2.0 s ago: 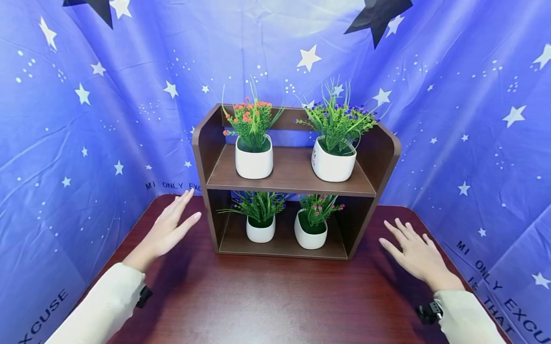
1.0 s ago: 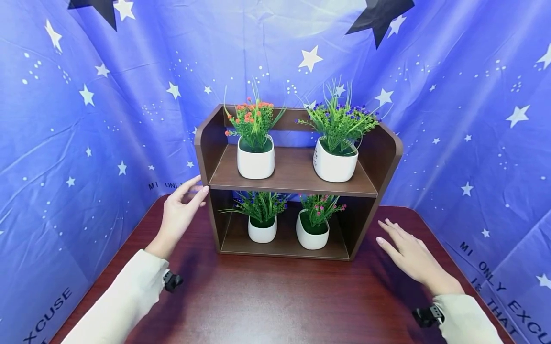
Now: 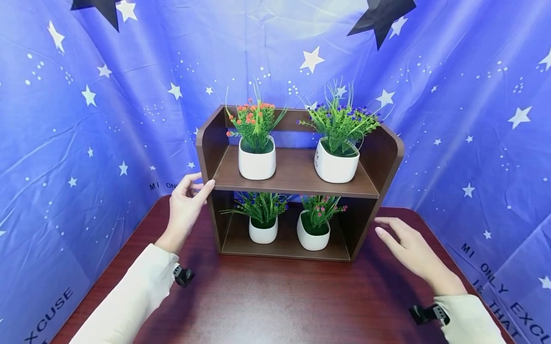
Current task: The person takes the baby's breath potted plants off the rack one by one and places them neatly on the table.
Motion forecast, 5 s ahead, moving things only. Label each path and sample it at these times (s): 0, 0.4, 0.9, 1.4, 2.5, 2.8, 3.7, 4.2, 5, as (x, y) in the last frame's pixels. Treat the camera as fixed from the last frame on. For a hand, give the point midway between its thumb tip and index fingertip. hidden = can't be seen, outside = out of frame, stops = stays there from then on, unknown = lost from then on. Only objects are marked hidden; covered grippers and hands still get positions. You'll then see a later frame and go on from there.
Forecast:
right hand: (382, 226) (384, 222) (378, 212) (375, 198) (361, 154) (357, 150) (345, 149) (346, 151) (350, 162)

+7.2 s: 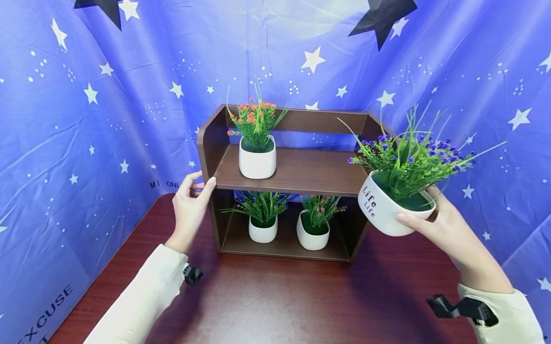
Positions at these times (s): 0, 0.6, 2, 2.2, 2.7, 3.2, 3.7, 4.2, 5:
purple-flowered plant in white pot: (401, 185) (420, 193) (412, 215) (409, 218) (405, 225) (418, 246) (428, 263) (436, 272) (432, 279)
right hand: (412, 197) (431, 204) (421, 222) (417, 223) (411, 230) (428, 250) (441, 268) (450, 280) (440, 281)

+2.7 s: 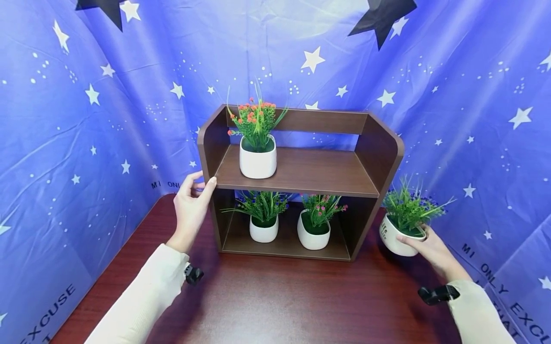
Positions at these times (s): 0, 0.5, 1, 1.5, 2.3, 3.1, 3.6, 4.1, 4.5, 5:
purple-flowered plant in white pot: (405, 225) (416, 243) (428, 261) (435, 270) (432, 278) (431, 276) (438, 275) stops
right hand: (412, 229) (429, 250) (442, 267) (451, 279) (441, 280) (450, 271) (464, 257) (472, 234) (456, 222) (429, 212)

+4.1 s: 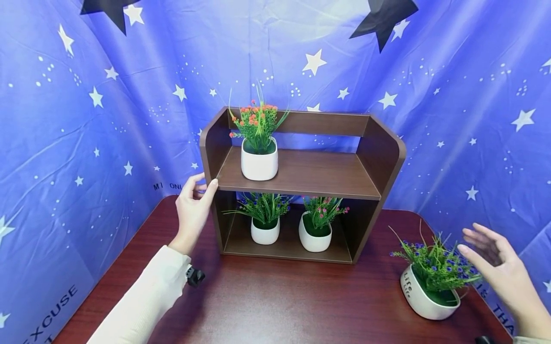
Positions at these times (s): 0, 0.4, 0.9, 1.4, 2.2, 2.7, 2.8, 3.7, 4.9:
right hand: (474, 237) (458, 225) (431, 214) (400, 206) (349, 191) (317, 179) (310, 177) (279, 156) (264, 146)

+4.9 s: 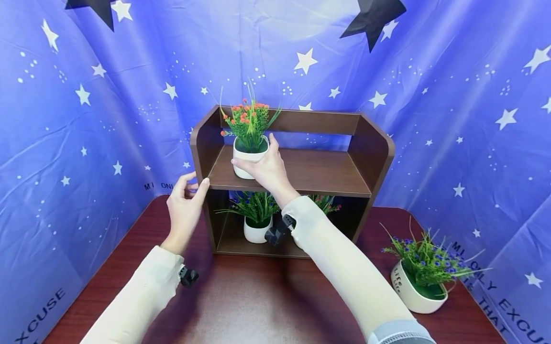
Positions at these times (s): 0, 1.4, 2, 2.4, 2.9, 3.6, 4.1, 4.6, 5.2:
orange-flowered plant in white pot: (251, 143) (250, 150) (265, 155) (275, 162) (290, 172) (316, 189) (337, 205) (360, 223) (372, 246)
right hand: (256, 145) (257, 152) (269, 159) (279, 168) (294, 184) (319, 201) (339, 222) (367, 243) (378, 260)

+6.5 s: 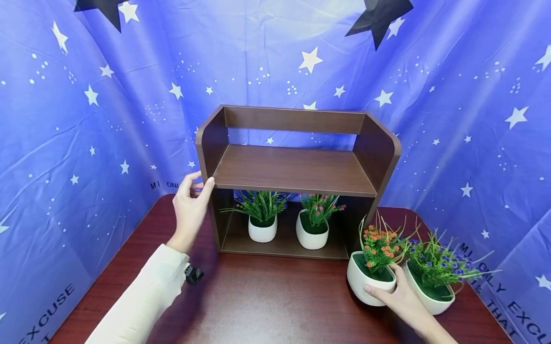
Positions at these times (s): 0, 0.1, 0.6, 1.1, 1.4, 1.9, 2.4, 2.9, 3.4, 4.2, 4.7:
right hand: (382, 276) (382, 276) (380, 276) (371, 280) (370, 282) (370, 281) (383, 276) (396, 268) (400, 250) (397, 214) (394, 191)

